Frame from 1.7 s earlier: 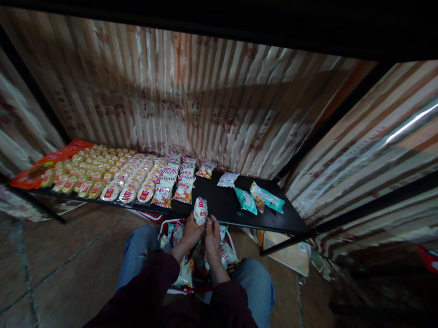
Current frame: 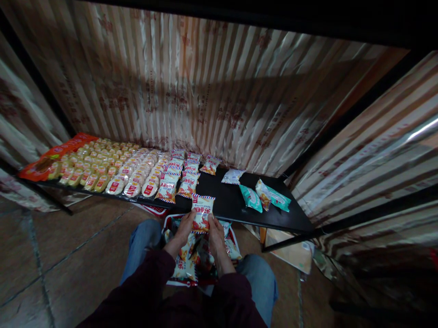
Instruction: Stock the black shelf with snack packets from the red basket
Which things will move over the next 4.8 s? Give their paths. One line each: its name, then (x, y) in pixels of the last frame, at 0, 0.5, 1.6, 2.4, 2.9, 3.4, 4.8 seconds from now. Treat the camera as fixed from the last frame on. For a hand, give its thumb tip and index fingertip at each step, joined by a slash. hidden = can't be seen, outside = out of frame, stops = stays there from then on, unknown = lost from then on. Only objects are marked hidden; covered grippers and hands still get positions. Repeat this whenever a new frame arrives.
white shrimp snack packet with striped edges: (201, 212) (200, 214) (197, 209) (196, 214) (199, 218) (202, 224) (203, 214)
left hand: (196, 209)/(201, 213) (191, 215)/(191, 213) (201, 214)/(198, 206) (193, 218)/(195, 211) (193, 219)/(197, 215) (195, 228)/(199, 218) (200, 221)/(199, 209)
right hand: (210, 215)/(203, 213) (208, 217)/(205, 213) (203, 219)/(202, 211) (205, 221)/(205, 212) (211, 213)/(211, 209) (216, 207)/(211, 210) (202, 218)/(203, 210)

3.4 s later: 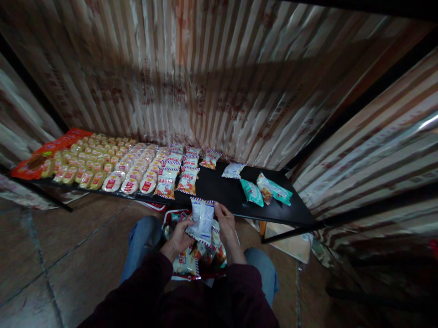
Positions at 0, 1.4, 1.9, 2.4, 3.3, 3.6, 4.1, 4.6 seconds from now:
white shrimp snack packet with striped edges: (202, 220) (203, 211) (207, 207) (206, 209) (192, 194) (190, 191) (191, 189) (202, 185)
left hand: (195, 224)/(199, 214) (199, 218)/(198, 205) (203, 215)/(202, 205) (200, 218)/(201, 204) (186, 202)/(185, 188) (185, 201)/(183, 187) (185, 198)/(184, 185) (196, 194)/(195, 184)
right hand: (216, 203)/(211, 205) (202, 214)/(202, 206) (206, 218)/(206, 205) (210, 217)/(211, 203) (196, 197)/(197, 190) (193, 195)/(196, 190) (193, 194)/(196, 188) (205, 189)/(208, 185)

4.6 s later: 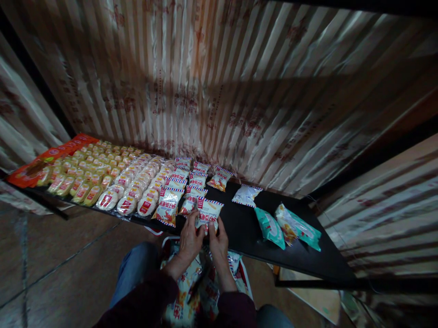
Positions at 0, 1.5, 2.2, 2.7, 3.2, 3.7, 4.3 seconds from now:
white shrimp snack packet with striped edges: (209, 214) (225, 192) (223, 185) (221, 184) stops
left hand: (201, 226)/(200, 212) (219, 207)/(217, 193) (218, 202)/(218, 188) (217, 202)/(219, 191) (217, 207)/(219, 190) (219, 202)/(218, 189) (219, 203)/(217, 189)
right hand: (212, 222)/(216, 213) (228, 198)/(229, 197) (227, 191)/(228, 190) (225, 191)/(226, 190) (227, 185)/(229, 184) (228, 176)/(229, 174) (225, 175)/(222, 176)

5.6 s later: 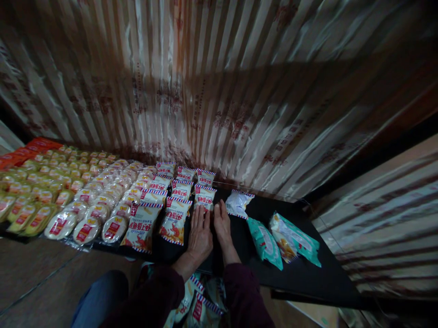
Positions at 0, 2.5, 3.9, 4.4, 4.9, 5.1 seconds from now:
white shrimp snack packet with striped edges: (203, 200) (200, 212) stops
left hand: (206, 230)/(210, 211) outside/(167, 312) outside outside outside outside

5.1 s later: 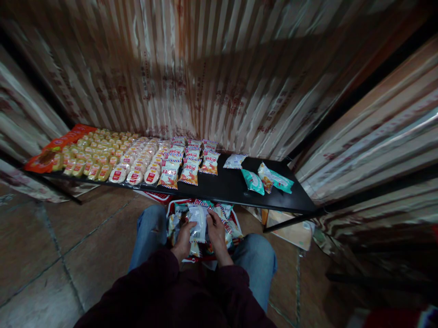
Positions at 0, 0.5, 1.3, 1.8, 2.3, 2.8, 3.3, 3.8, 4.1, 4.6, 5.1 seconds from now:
white shrimp snack packet with striped edges: (197, 223) (197, 223) (201, 217) (200, 217) (201, 217) (203, 216) (205, 211) (208, 198) (210, 190) (212, 181) (214, 175)
left hand: (197, 223)/(198, 217) (196, 223)/(200, 218) (196, 219)/(198, 213) (199, 220)/(195, 212) (198, 219)/(191, 209) (196, 213)/(198, 214) (198, 208)/(198, 208) (202, 197)/(202, 196) (204, 190)/(203, 189) (206, 186)/(204, 181) (208, 184)/(206, 177)

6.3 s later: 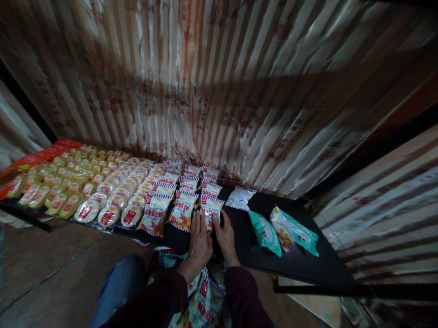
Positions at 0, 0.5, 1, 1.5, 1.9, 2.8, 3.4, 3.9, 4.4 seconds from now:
left hand: (207, 235)/(203, 214) (206, 234)/(202, 214) (205, 234)/(202, 213) (205, 252)/(208, 228) (204, 286)/(208, 262) (179, 305)/(182, 274) (177, 306)/(179, 277) (180, 306)/(182, 276) (178, 296)/(182, 267)

